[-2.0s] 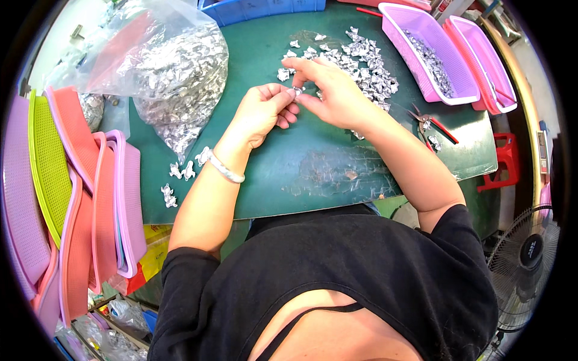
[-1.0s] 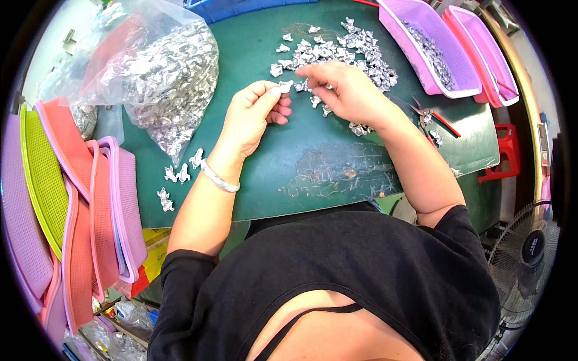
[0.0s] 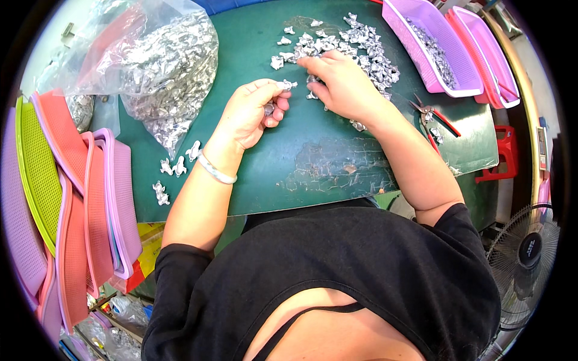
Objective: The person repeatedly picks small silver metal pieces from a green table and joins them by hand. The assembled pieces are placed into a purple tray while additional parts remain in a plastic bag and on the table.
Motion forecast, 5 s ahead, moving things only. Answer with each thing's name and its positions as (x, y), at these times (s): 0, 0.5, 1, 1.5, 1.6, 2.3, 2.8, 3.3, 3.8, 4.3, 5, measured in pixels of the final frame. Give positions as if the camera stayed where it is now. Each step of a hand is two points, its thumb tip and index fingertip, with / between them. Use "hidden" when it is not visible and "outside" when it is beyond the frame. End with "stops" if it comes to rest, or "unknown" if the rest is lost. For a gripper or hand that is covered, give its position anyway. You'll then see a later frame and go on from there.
small silver metal piece: hidden hidden (307, 84) (302, 84) (302, 84) (294, 83) (284, 88) hidden hidden hidden hidden
small silver metal piece: hidden hidden hidden hidden hidden hidden hidden (310, 84) (309, 84) (299, 82) (290, 82)
left hand: (281, 85)/(285, 94) (272, 83)/(279, 92) (271, 82)/(277, 84) (286, 86)/(299, 93) (286, 86)/(299, 95) (285, 84)/(288, 94) (276, 84)/(279, 93) (278, 86)/(282, 86) (281, 87)/(285, 88) (285, 86)/(292, 93) (283, 86)/(291, 93)
right hand: (313, 81)/(301, 61) (312, 85)/(299, 69) (312, 77)/(302, 60) (306, 76)/(298, 57) (305, 76)/(297, 58) (315, 72)/(301, 57) (321, 83)/(304, 60) (317, 84)/(304, 65) (318, 81)/(298, 66) (308, 79)/(297, 54) (315, 100)/(292, 74)

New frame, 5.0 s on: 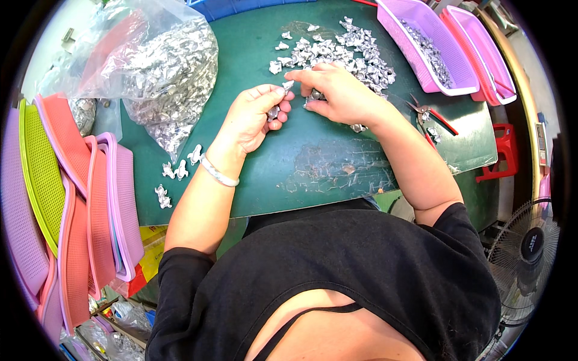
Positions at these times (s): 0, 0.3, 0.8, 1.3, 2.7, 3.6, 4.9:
handful of silver metal pieces: (274, 113) (274, 113) (276, 112) (282, 114) (274, 111) (276, 114) (278, 125)
small silver metal piece: hidden hidden hidden hidden hidden (293, 90) (297, 108)
left hand: (282, 90)/(290, 96) (283, 92)/(291, 96) (282, 90)/(290, 94) (284, 96)/(295, 94) (278, 85)/(289, 92) (284, 89)/(289, 93) (292, 98)/(294, 111)
right hand: (314, 103)/(290, 78) (308, 91)/(294, 72) (309, 84)/(297, 64) (306, 80)/(296, 57) (314, 94)/(295, 66) (313, 92)/(294, 74) (308, 99)/(289, 83)

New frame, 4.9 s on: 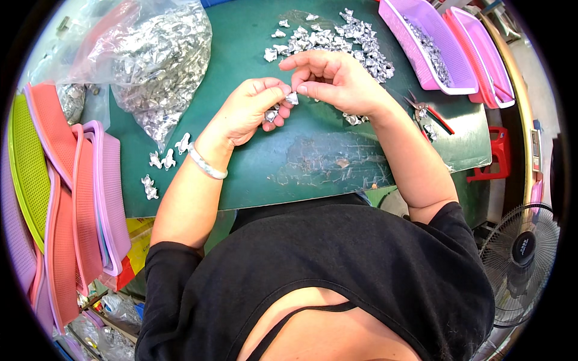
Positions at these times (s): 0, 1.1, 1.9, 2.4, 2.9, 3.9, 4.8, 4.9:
handful of silver metal pieces: (271, 115) (273, 117) (274, 103) (315, 86) (301, 88) (276, 92) (271, 94) (272, 94)
small silver metal piece: (292, 97) (294, 101) (293, 88) (341, 66) hidden hidden hidden hidden
left hand: (287, 86)/(289, 100) (291, 87)/(292, 102) (285, 78)/(289, 88) (332, 50)/(336, 69) (425, 17)/(414, 25) (295, 64)/(299, 73) (281, 61)/(286, 77) (282, 62)/(286, 78)
right hand: (304, 88)/(285, 71) (303, 95)/(282, 74) (305, 78)/(289, 57) (300, 74)/(289, 67) (292, 69)/(279, 53) (315, 65)/(310, 17) (305, 77)/(297, 35) (306, 77)/(298, 36)

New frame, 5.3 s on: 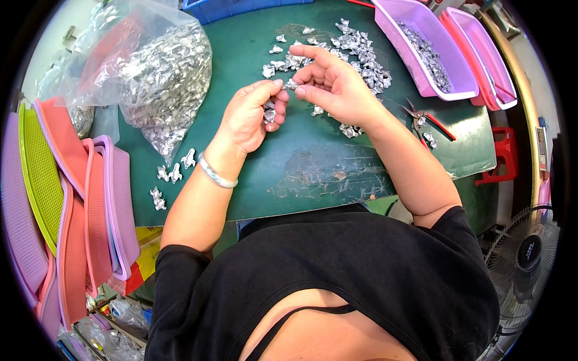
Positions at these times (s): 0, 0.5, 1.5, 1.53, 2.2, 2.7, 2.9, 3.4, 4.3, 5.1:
handful of silver metal pieces: (269, 112) (270, 111) (279, 119) (278, 118) (275, 114) (278, 117) (278, 118) (279, 119) (275, 109) (281, 122)
left hand: (277, 82)/(283, 97) (277, 86)/(282, 93) (292, 91)/(295, 102) (290, 90)/(294, 102) (284, 85)/(286, 95) (286, 87)/(291, 98) (286, 88)/(292, 100) (290, 91)/(294, 99) (296, 94)/(297, 91) (292, 92)/(297, 96)
right hand: (301, 93)/(291, 53) (313, 82)/(299, 52) (309, 85)/(297, 60) (311, 87)/(298, 62) (311, 90)/(295, 69) (305, 92)/(292, 70) (305, 92)/(292, 70) (307, 91)/(294, 66) (310, 89)/(292, 66) (312, 92)/(296, 67)

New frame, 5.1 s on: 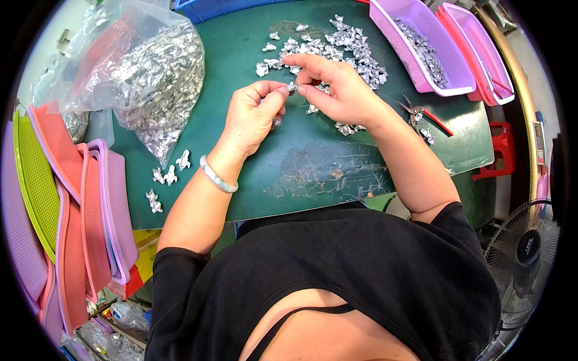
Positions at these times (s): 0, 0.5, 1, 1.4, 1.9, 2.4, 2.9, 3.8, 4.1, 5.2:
handful of silver metal pieces: (275, 121) (275, 121) (268, 108) (262, 103) (268, 103) (265, 111) (275, 120) (275, 113) stops
left hand: (286, 90)/(292, 94) (286, 91)/(290, 93) (289, 92)/(290, 89) (286, 95)/(288, 86) (260, 85)/(270, 83) (276, 89)/(282, 88) (288, 93)/(291, 106) (279, 91)/(276, 98) (282, 93)/(289, 94) (281, 90)/(285, 101)
right hand: (306, 90)/(290, 65) (306, 90)/(289, 63) (304, 86)/(288, 57) (305, 86)/(291, 51) (319, 84)/(298, 67) (315, 97)/(291, 81) (311, 90)/(292, 62) (317, 95)/(292, 75) (317, 99)/(291, 76) (318, 90)/(295, 74)

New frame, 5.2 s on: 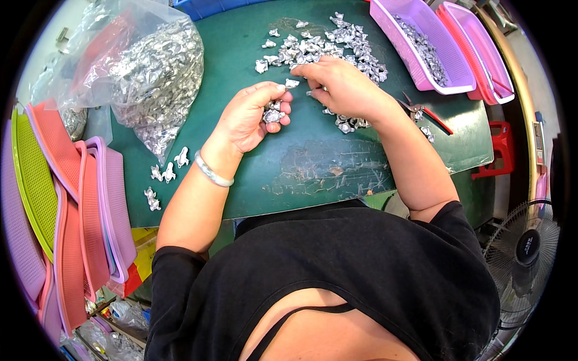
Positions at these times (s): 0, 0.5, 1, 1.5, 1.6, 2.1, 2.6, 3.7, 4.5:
small silver metal piece: hidden (304, 87) (298, 88) (292, 85) (292, 85) hidden hidden hidden hidden
small silver metal piece: hidden hidden hidden hidden hidden hidden hidden (311, 88) (296, 87)
left hand: (280, 86)/(285, 97) (276, 84)/(274, 95) (285, 86)/(289, 97) (281, 83)/(284, 97) (280, 83)/(284, 96) (275, 85)/(275, 93) (285, 87)/(290, 99) (276, 83)/(280, 86) (288, 88)/(295, 97)
right hand: (317, 87)/(295, 71) (311, 82)/(292, 58) (307, 84)/(292, 56) (322, 90)/(303, 74) (321, 89)/(301, 75) (309, 83)/(293, 58) (321, 80)/(305, 58) (321, 85)/(302, 65) (304, 81)/(293, 62)

